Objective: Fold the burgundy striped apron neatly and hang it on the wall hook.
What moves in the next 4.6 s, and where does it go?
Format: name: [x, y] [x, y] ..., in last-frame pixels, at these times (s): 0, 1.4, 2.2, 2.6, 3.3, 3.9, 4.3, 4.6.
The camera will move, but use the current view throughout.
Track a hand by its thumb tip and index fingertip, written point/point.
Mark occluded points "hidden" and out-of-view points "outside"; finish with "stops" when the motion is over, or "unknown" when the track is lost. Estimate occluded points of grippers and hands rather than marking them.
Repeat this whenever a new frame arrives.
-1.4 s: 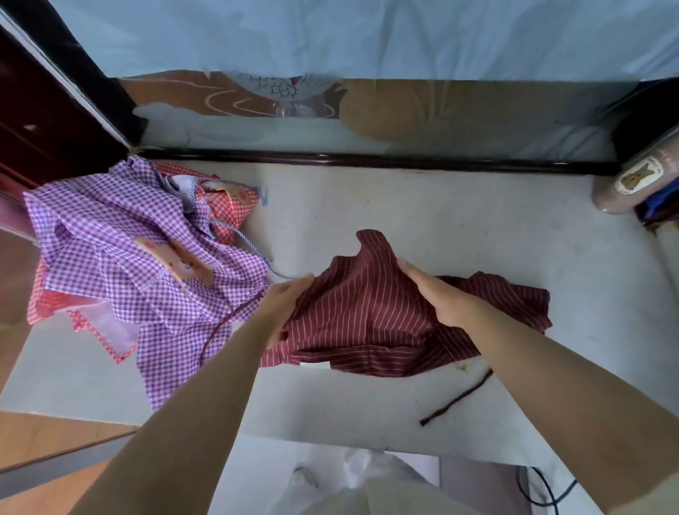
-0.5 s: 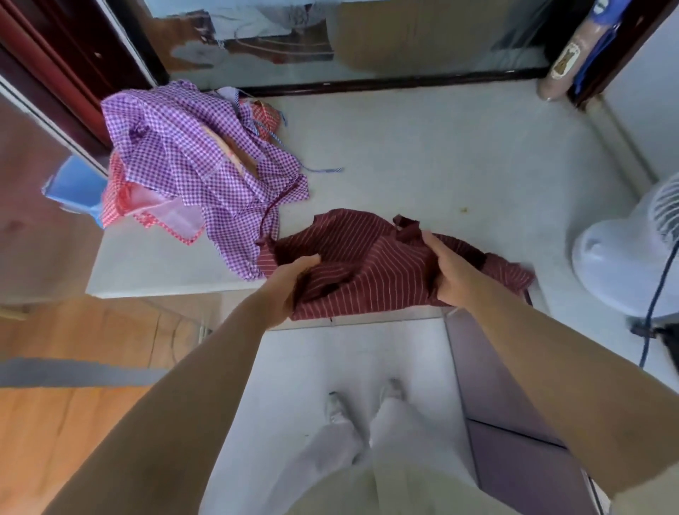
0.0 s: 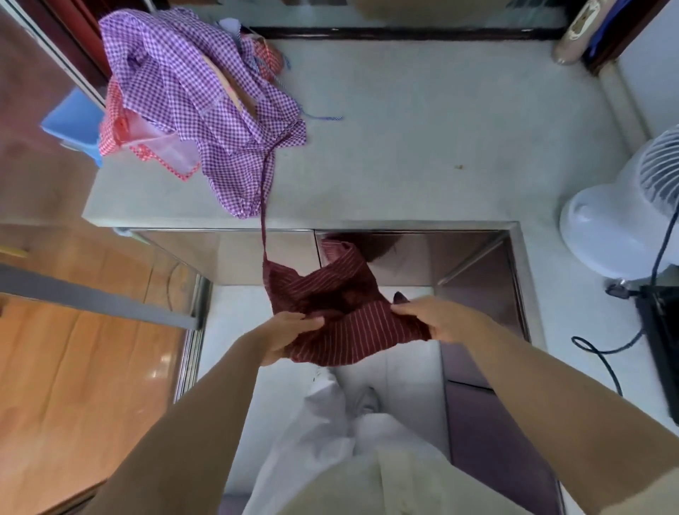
burgundy striped apron: [345, 319] [347, 337] [363, 359] [353, 326] [343, 327] [340, 354] [332, 356] [341, 341]
left hand: [325, 324]/[323, 330] [270, 285]/[268, 286] [250, 276]/[267, 276] [279, 301]/[286, 295] [240, 277]/[255, 283] [306, 288]/[300, 256] [327, 281]/[329, 250] [339, 259]/[330, 255]
right hand: [389, 312]/[388, 318] [420, 273]/[423, 267] [412, 251]/[413, 246] [402, 298]/[403, 296] [400, 259]/[394, 255] [351, 314]/[339, 315] [347, 286]/[340, 268] [354, 270]/[364, 282]

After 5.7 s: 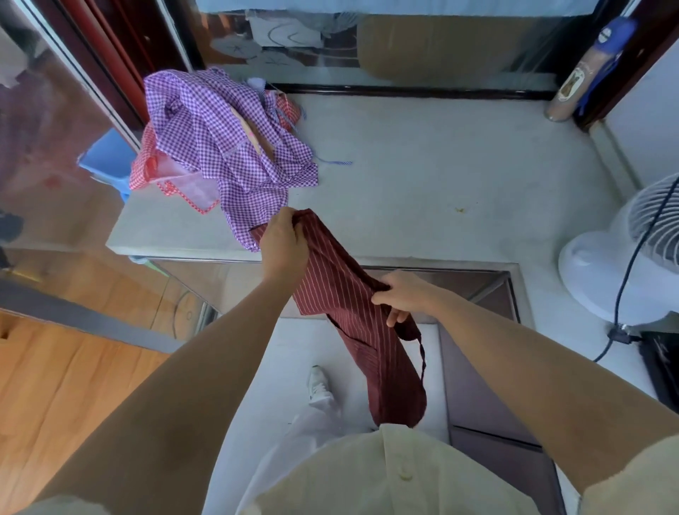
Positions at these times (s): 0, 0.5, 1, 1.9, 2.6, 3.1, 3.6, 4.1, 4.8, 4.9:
burgundy striped apron: [361, 319] [351, 283] [340, 267] [377, 227] [329, 247] [307, 294] [288, 343] [292, 405] [265, 340] [279, 326]
left hand: [292, 222]/[296, 217] [349, 256]/[370, 240] [349, 225]/[352, 225] [377, 170]/[381, 172] [331, 193]/[319, 212] [298, 256]/[302, 256] [287, 308]/[305, 314] [297, 367]/[318, 381] [237, 307]/[240, 300] [239, 297]/[242, 290]
right hand: [375, 300]/[376, 300] [354, 258]/[353, 259] [367, 249]/[369, 254] [409, 191]/[409, 173] [372, 230]/[369, 234] [370, 307]/[375, 303] [351, 324]/[347, 319] [332, 370]/[310, 369] [339, 343]/[343, 333] [347, 331]/[354, 324]

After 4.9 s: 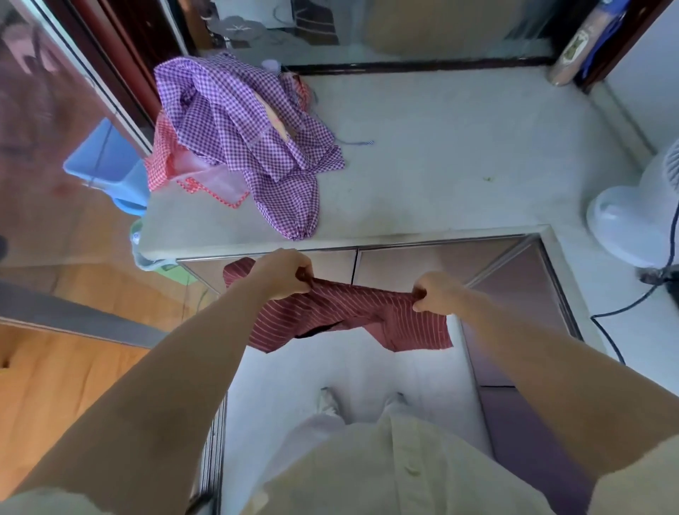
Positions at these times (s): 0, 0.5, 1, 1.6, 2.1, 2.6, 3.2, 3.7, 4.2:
burgundy striped apron: [348, 310] [420, 219] [449, 181] [422, 153] [433, 158] [451, 120] [457, 120] [454, 124] [447, 127]
left hand: [308, 286]/[309, 279] [360, 193]/[361, 184] [364, 143]/[364, 143] [389, 120]/[392, 117] [417, 162]/[402, 133] [387, 133]/[379, 128] [347, 168]/[343, 175] [330, 160]/[326, 154] [328, 182]/[334, 167]
right hand: [413, 307]/[415, 299] [478, 167]/[474, 162] [460, 116]/[457, 114] [402, 113]/[398, 99] [440, 163]/[451, 133] [407, 145]/[403, 121] [423, 162]/[410, 141] [428, 171]/[418, 153] [427, 175]/[418, 164]

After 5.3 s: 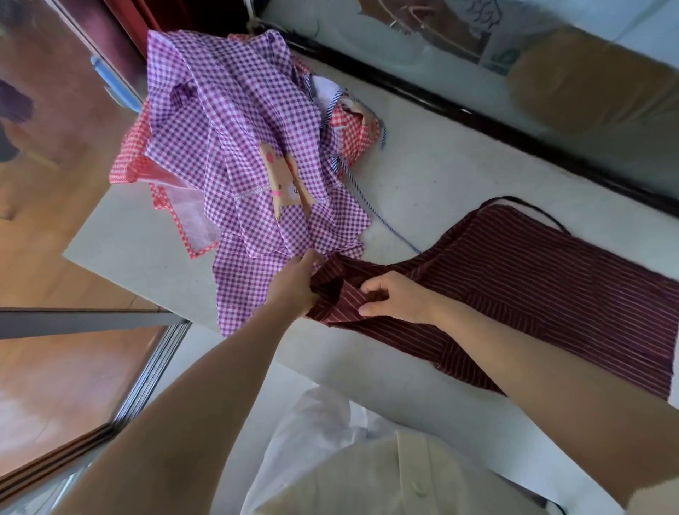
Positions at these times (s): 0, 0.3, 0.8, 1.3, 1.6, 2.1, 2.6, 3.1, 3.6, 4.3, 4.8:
burgundy striped apron: [499, 297] [505, 299] [500, 291] [483, 274] [472, 270] [485, 283] [482, 303] [498, 305] [492, 307] [507, 313] [502, 309]
left hand: [313, 292]/[319, 260] [328, 267]/[326, 263] [327, 252]/[328, 251] [300, 231]/[310, 247] [274, 254]/[278, 240] [348, 281]/[339, 248] [413, 312]/[415, 279] [491, 349]/[494, 315] [489, 388]/[489, 372] [512, 375]/[515, 353] [511, 345]/[511, 310]
right hand: [359, 312]/[352, 310] [352, 297]/[356, 294] [340, 267]/[346, 262] [318, 239]/[319, 230] [320, 238]/[320, 218] [453, 308]/[469, 286] [540, 355]/[557, 339] [581, 387]/[607, 375] [624, 430]/[626, 454] [615, 403]/[656, 388] [554, 354]/[568, 331]

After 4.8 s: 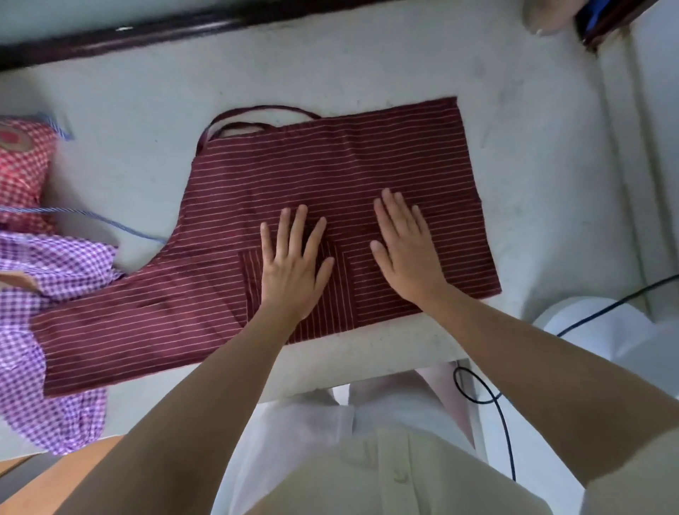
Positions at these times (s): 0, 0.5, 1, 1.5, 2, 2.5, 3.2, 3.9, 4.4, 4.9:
burgundy striped apron: [302, 228] [303, 226] [295, 231] [284, 239] [276, 228] [280, 238] [293, 231] [295, 235] [290, 254] [288, 264]
left hand: [331, 257]/[317, 221] [322, 232]/[306, 198] [278, 208]/[266, 184] [250, 195]/[235, 170] [250, 193]/[236, 164] [189, 178]/[180, 158] [256, 195]/[228, 167] [223, 302]/[196, 282] [113, 368]/[127, 379] [162, 325]/[154, 316]
right hand: [373, 238]/[379, 202] [365, 186]/[372, 150] [344, 136]/[347, 115] [248, 125]/[263, 121] [224, 13]/outside [260, 179]/[249, 144] [322, 173]/[329, 136] [340, 234]/[342, 199] [240, 353]/[225, 319] [238, 305]/[233, 306]

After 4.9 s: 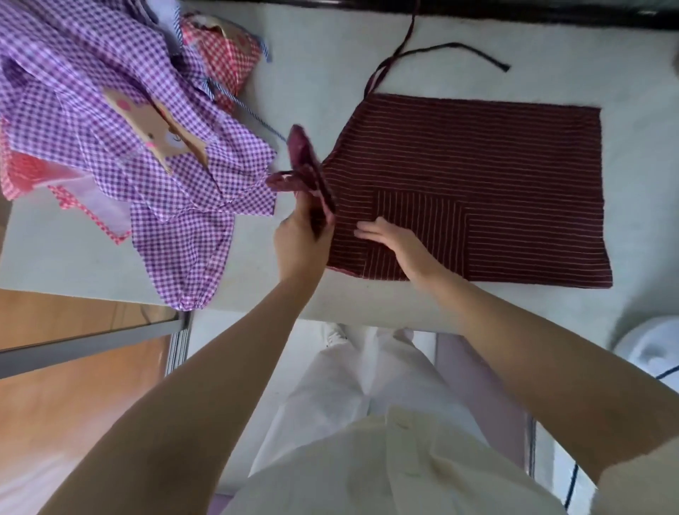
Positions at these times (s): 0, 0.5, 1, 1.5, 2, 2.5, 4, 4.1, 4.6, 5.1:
burgundy striped apron: [440, 191] [478, 184] [495, 192] [475, 189] [396, 188] [402, 190] [413, 166] [413, 166] [409, 174] [413, 169]
left hand: [321, 208]/[314, 201] [459, 249]/[444, 221] [435, 236]/[426, 200] [371, 213]/[364, 215] [390, 242]/[367, 268] [381, 225]/[370, 218] [385, 234]/[381, 201] [380, 235]/[376, 203] [343, 253]/[355, 218] [368, 240]/[344, 235]
right hand: [377, 219]/[358, 227] [473, 219]/[465, 215] [522, 225]/[518, 232] [509, 224]/[504, 220] [449, 177]/[457, 155] [469, 190]/[469, 186] [429, 225]/[435, 195] [444, 228]/[452, 197] [426, 296]/[431, 248] [469, 243]/[465, 235]

